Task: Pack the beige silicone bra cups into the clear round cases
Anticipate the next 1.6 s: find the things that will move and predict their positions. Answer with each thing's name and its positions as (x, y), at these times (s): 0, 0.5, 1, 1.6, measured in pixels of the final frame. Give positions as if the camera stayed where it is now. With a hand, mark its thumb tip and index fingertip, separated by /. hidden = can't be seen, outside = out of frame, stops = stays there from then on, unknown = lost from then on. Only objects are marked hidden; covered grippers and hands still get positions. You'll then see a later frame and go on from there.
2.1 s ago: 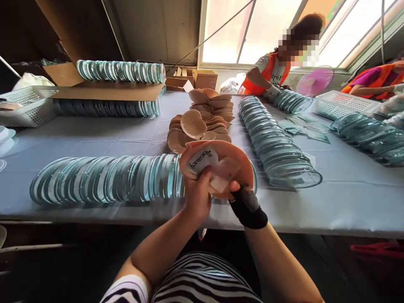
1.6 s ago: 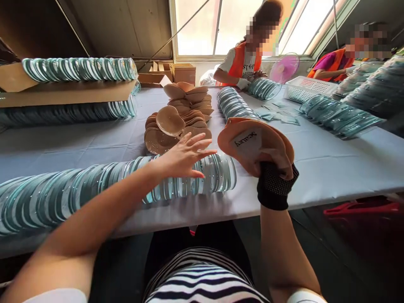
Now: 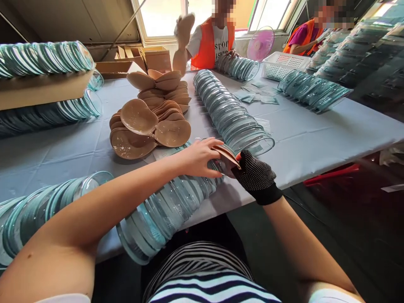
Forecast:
beige silicone bra cup pair with label film: (227, 157) (226, 164) (225, 166) hidden
left hand: (219, 176)/(222, 163) (220, 178)/(222, 164) (226, 177)/(225, 168) (222, 166)/(209, 160)
right hand: (229, 163)/(232, 157) (231, 167)/(230, 164) (224, 165)/(227, 167) (229, 168)/(230, 167)

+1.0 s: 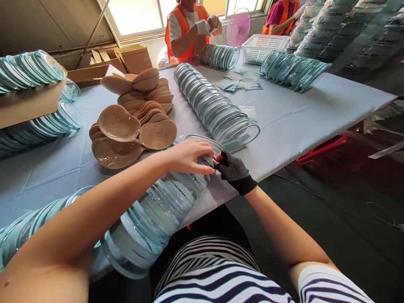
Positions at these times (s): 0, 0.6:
left hand: (214, 173)/(213, 163) (210, 162)/(196, 158)

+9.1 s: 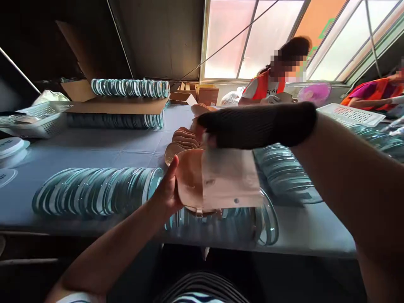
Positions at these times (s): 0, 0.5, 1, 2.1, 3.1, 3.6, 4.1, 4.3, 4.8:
beige silicone bra cup pair with label film: (201, 179) (180, 175) (197, 174) (209, 177) (215, 181) (222, 180) (278, 188) (298, 190) (294, 201)
row of clear round cases: (218, 223) (218, 223) (221, 201) (226, 209) (226, 209) (226, 209) (226, 209) (216, 208) (210, 210)
left hand: (180, 153)/(200, 158) (185, 176)/(188, 171) (199, 176)/(197, 170) (201, 172)/(202, 167) (210, 177)/(204, 167) unknown

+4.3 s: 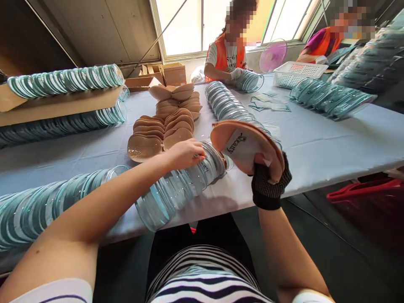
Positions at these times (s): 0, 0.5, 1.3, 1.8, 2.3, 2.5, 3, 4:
beige silicone bra cup pair with label film: (246, 148) (248, 159) (230, 179) (217, 170) (215, 168) (217, 170) (215, 169) (212, 177)
row of clear round cases: (180, 187) (179, 190) (182, 190) (180, 193) (179, 195) (179, 197) (180, 196) (177, 194)
left hand: (205, 159)/(206, 161) (206, 170)/(209, 165) (208, 165)/(209, 164) (208, 161)/(211, 163) (212, 153)/(212, 146) (212, 156)/(213, 146) (213, 163)/(215, 150) (212, 179)/(204, 173)
right hand: (258, 155)/(263, 143) (256, 165)/(260, 154) (236, 191)/(238, 174) (222, 181)/(222, 166) (220, 176)/(218, 170) (221, 176)/(220, 170) (221, 180)/(217, 176) (212, 192)/(213, 191)

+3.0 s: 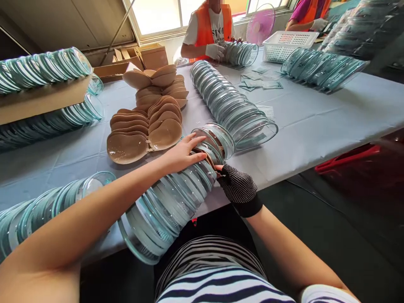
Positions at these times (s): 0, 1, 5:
beige silicone bra cup pair with label film: (209, 161) (206, 171) hidden
beige silicone bra cup pair with label film: (146, 142) (146, 142) (184, 170)
row of clear round cases: (173, 198) (169, 196) (114, 236)
left hand: (206, 155)/(207, 140) (206, 173)/(197, 168) (137, 159)/(145, 179)
right hand: (217, 172)/(213, 168) (208, 188)/(210, 186) (131, 101)/(153, 127)

